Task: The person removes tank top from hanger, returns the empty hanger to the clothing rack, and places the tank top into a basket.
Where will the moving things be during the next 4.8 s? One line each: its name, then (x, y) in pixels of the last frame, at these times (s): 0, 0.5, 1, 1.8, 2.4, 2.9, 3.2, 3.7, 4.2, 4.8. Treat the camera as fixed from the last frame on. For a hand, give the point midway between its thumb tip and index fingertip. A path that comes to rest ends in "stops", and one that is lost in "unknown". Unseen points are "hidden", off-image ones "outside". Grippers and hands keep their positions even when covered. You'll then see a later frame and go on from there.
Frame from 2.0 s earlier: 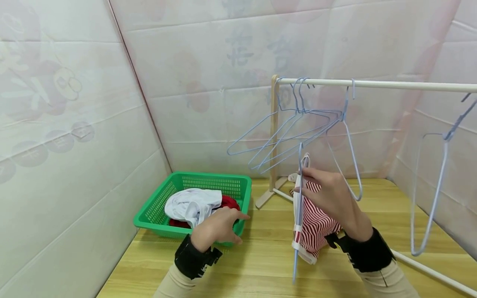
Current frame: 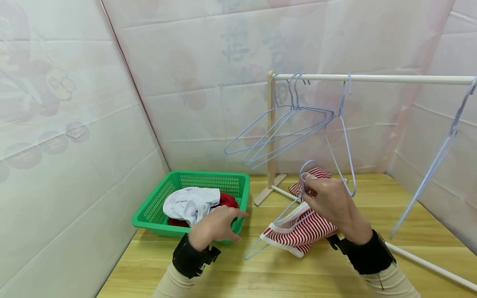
light blue wire hanger: (297, 214) (297, 217) (297, 218) (298, 218) (298, 217) (299, 215) (303, 213) (306, 211) (311, 206) (316, 203)
left hand: (247, 233) (247, 234) (247, 234) (254, 228) (282, 233) (277, 236) (276, 234) (275, 233) (274, 231) (270, 229)
right hand: (310, 193) (313, 198) (314, 202) (313, 201) (313, 201) (314, 200) (317, 198) (321, 196) (326, 194) (333, 193)

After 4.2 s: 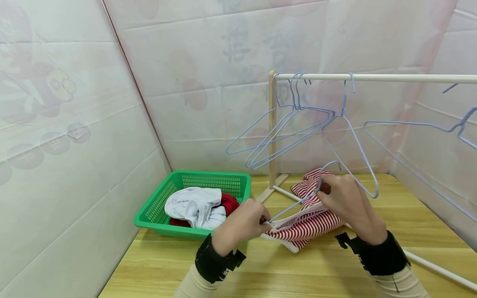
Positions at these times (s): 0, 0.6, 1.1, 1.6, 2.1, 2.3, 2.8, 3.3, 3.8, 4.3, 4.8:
light blue wire hanger: (312, 206) (317, 203) (320, 201) (322, 200) (326, 198) (326, 198) (328, 196) (330, 195) (327, 199) (320, 205) (313, 210)
left hand: (275, 231) (271, 229) (269, 228) (269, 228) (267, 226) (266, 225) (263, 223) (257, 219) (262, 218) (265, 221) (265, 222)
right hand: (328, 194) (335, 193) (340, 192) (341, 191) (343, 189) (344, 189) (345, 188) (347, 185) (341, 188) (332, 193) (326, 198)

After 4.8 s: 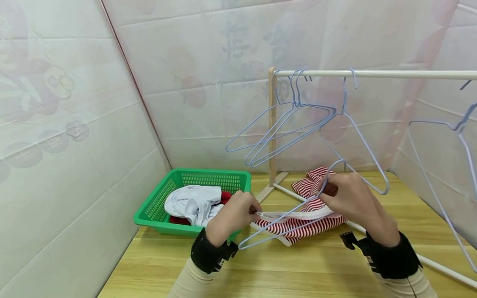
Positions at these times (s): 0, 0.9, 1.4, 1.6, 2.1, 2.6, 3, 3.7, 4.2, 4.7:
light blue wire hanger: (314, 209) (306, 216) (302, 222) (301, 225) (300, 225) (301, 222) (305, 217) (304, 202) (310, 189) (315, 172)
left hand: (265, 220) (267, 222) (267, 222) (267, 222) (267, 222) (267, 222) (267, 222) (266, 222) (263, 220) (260, 210)
right hand: (326, 196) (322, 204) (317, 212) (314, 214) (310, 212) (307, 202) (311, 197) (312, 180) (318, 166) (320, 151)

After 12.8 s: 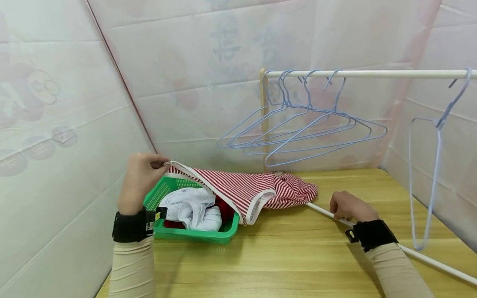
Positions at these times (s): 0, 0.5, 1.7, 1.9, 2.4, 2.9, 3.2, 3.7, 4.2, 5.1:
red and white striped tank top: (244, 190) (251, 176) (256, 170) (256, 170) (256, 170) (256, 170) (256, 170) (256, 170) (251, 173) (250, 180)
left hand: (170, 165) (172, 174) (213, 177) (220, 180) (243, 186) (268, 183) (280, 183) (294, 184) (296, 187) (284, 198)

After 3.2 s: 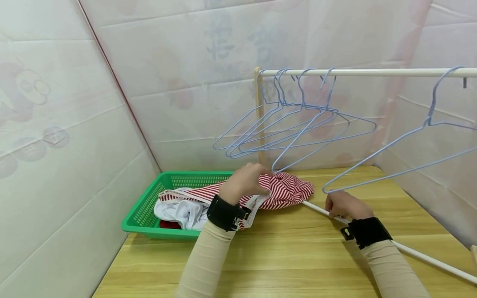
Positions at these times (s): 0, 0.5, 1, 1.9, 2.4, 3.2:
red and white striped tank top: (252, 199) (252, 199) (242, 190) stops
left hand: (275, 186) (289, 186) (292, 188) (280, 199) (277, 185) (274, 178)

